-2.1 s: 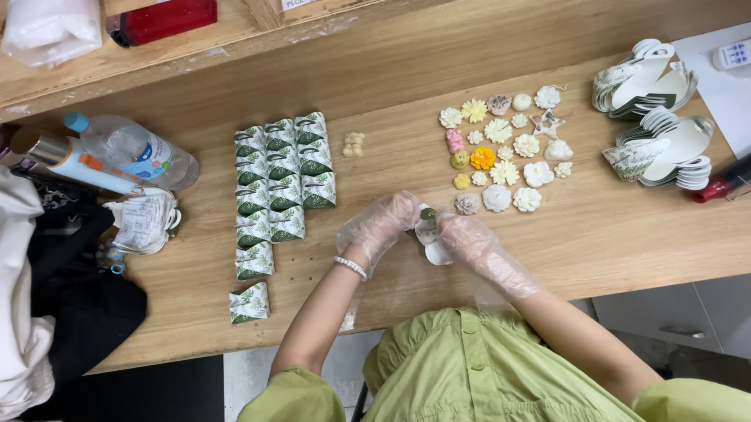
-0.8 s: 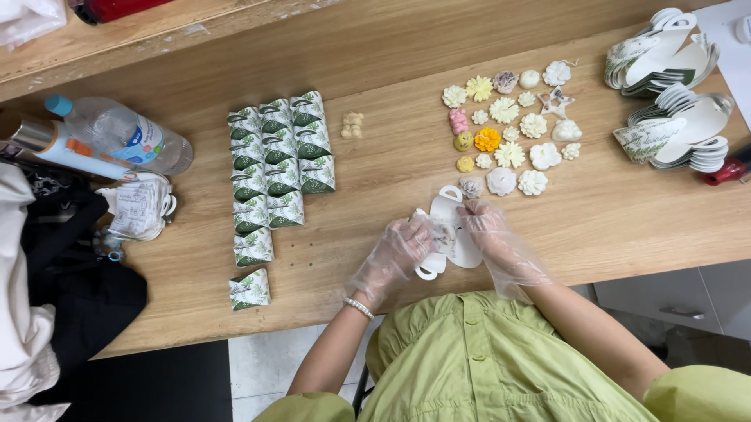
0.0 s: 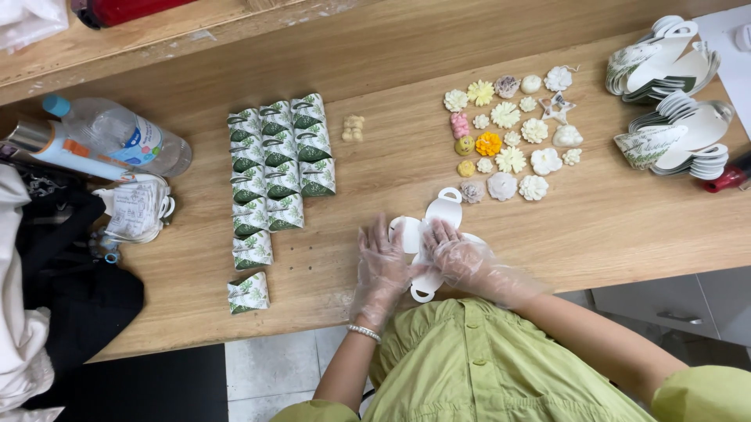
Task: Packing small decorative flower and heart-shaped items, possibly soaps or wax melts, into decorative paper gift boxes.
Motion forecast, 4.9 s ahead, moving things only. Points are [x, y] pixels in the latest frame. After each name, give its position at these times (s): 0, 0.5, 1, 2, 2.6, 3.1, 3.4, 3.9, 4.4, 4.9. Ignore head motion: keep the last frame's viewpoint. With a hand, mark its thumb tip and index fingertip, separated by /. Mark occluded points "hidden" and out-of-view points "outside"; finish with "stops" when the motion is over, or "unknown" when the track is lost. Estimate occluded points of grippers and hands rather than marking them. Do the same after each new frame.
green and white leaf-print paper gift box: [432, 244] [431, 244] [454, 281] stops
small clear printed plastic bag: [429, 243] [430, 239] [450, 205] [450, 202] [455, 216] [458, 203] [439, 214] [402, 189] [405, 209] [420, 212]
round white wax tablet with dried petals: hidden hidden [445, 207] [433, 210] hidden hidden hidden [396, 201] [381, 208] [417, 205]
left hand: [429, 269]/[400, 221] [436, 271]/[388, 209] [420, 230]/[385, 200] [442, 210]/[444, 197] [460, 231]/[465, 217] [427, 208]/[434, 199] [395, 185]/[465, 177] [376, 189]/[361, 128] [410, 256]/[378, 140] [429, 273]/[410, 147]
right hand: [437, 265]/[429, 232] [438, 255]/[426, 244] [459, 199]/[452, 188] [500, 172]/[506, 155] [480, 188]/[479, 198] [491, 172]/[488, 167] [468, 231]/[448, 212] [486, 229]/[482, 221] [479, 222]/[450, 207] [473, 217]/[439, 212]

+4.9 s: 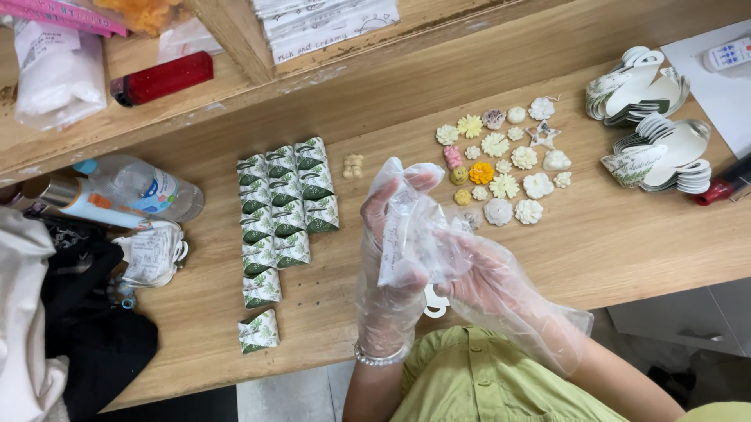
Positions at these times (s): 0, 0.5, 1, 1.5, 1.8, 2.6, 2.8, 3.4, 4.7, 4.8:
small clear printed plastic bag: [413, 234] [426, 226] [378, 225] [445, 242] [431, 244] [439, 265] [442, 266] [452, 271] [455, 266] [453, 265]
round white wax tablet with dried petals: [411, 229] [430, 230] [444, 233] [472, 208] [461, 216] [463, 227] [467, 227] [475, 231] stops
left hand: [421, 287]/[399, 178] [432, 261]/[421, 165] [347, 227]/[341, 169] [461, 228]/[458, 221] [443, 213]/[445, 225] [443, 250]/[442, 220] [436, 250]/[437, 220] [446, 259]/[453, 224] [466, 226]/[459, 239] [465, 230]/[462, 229]
right hand: [465, 237]/[434, 234] [459, 240]/[428, 233] [466, 225]/[442, 217] [474, 216]/[479, 185] [484, 201]/[477, 201] [492, 216]/[478, 205] [496, 215]/[478, 202] [498, 222]/[482, 207] [482, 216]/[475, 209] [486, 214]/[481, 211]

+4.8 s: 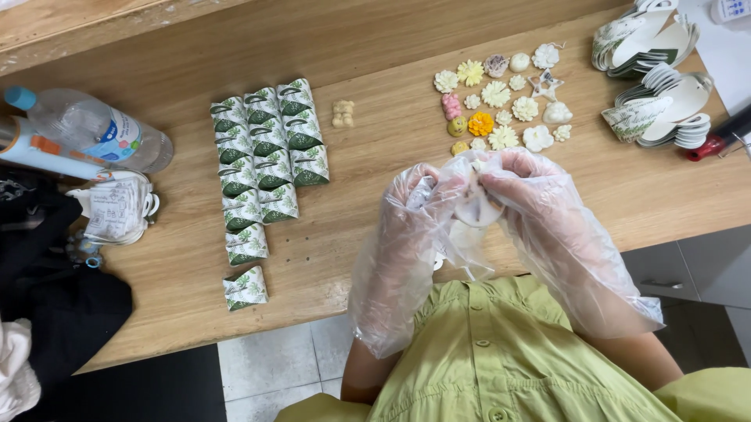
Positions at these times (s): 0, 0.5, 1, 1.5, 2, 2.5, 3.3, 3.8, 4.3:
small clear printed plastic bag: [448, 229] [438, 221] [437, 228] [459, 222] [495, 203] [499, 194] [517, 207] [491, 226] [511, 210]
round white wax tablet with dried petals: [478, 197] [471, 191] [473, 188] [500, 192] [544, 171] [571, 195] [568, 185] [581, 165] [557, 169]
left hand: [463, 190]/[460, 189] [438, 195]/[439, 182] [463, 202]/[461, 198] [478, 202]/[471, 197] [520, 185]/[517, 172] [525, 191]/[555, 169] [558, 199]/[553, 190] [503, 212]/[488, 193] [512, 201]/[495, 169]
right hand: [489, 174]/[482, 170] [501, 176]/[476, 154] [485, 177]/[471, 153] [536, 167]/[539, 157] [561, 185]/[554, 172] [585, 201]/[596, 191] [583, 197]/[568, 180] [590, 171]/[583, 164] [564, 173]/[568, 165]

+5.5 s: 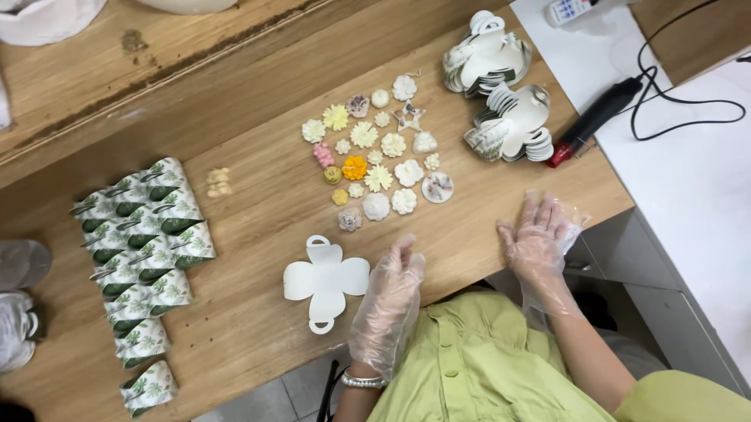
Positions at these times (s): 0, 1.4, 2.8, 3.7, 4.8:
small clear printed plastic bag: [407, 267] [384, 211] [362, 227] [363, 308] hidden
left hand: [421, 260]/[412, 242] [369, 218]/[375, 214] [329, 262]/[333, 256] [336, 292]/[324, 294] unknown
right hand: [504, 222]/[534, 192] [445, 161]/[424, 160] [377, 229]/[365, 213] [387, 277]/[371, 279] unknown

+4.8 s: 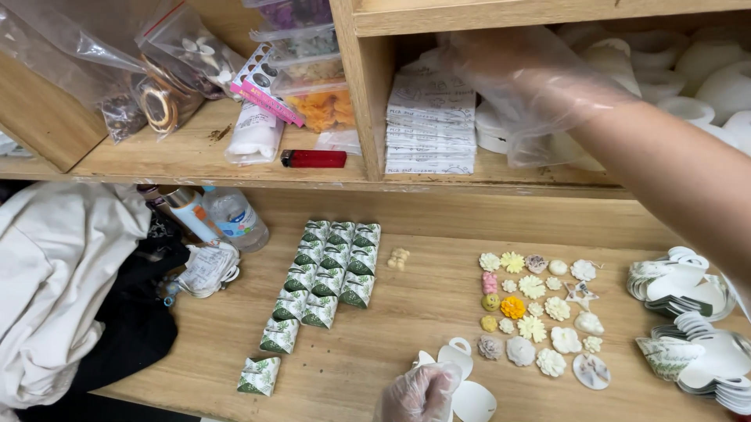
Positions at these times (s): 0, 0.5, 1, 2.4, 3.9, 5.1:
green and white leaf-print paper gift box: [455, 384] [455, 384] [438, 383] outside [723, 353] [707, 353]

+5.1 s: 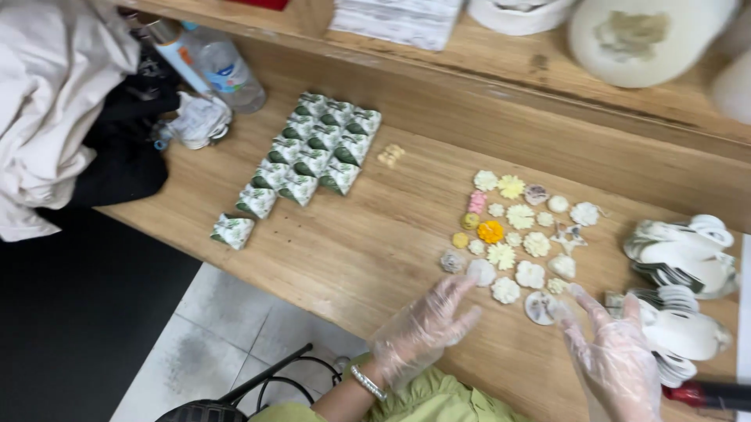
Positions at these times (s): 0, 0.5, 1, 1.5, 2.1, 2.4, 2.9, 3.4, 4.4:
green and white leaf-print paper gift box: [339, 176] [300, 176] [348, 193] [413, 324] [411, 314] [411, 314] [413, 312] [428, 317] [413, 307]
left hand: [477, 320]/[481, 280] [281, 179]/[276, 158] [332, 194]/[329, 189] [401, 317]/[401, 311] [398, 348]/[406, 294] [397, 345]/[406, 294] [395, 335]/[403, 280] [418, 323]/[417, 290] [381, 294]/[386, 292]
right hand: [564, 321]/[581, 291] [356, 329]/[362, 286] [371, 335]/[385, 301] [383, 344]/[401, 308] [380, 327]/[403, 296] [389, 320]/[406, 302] [441, 307]/[433, 309] [434, 325]/[441, 311] [438, 329]/[440, 317]

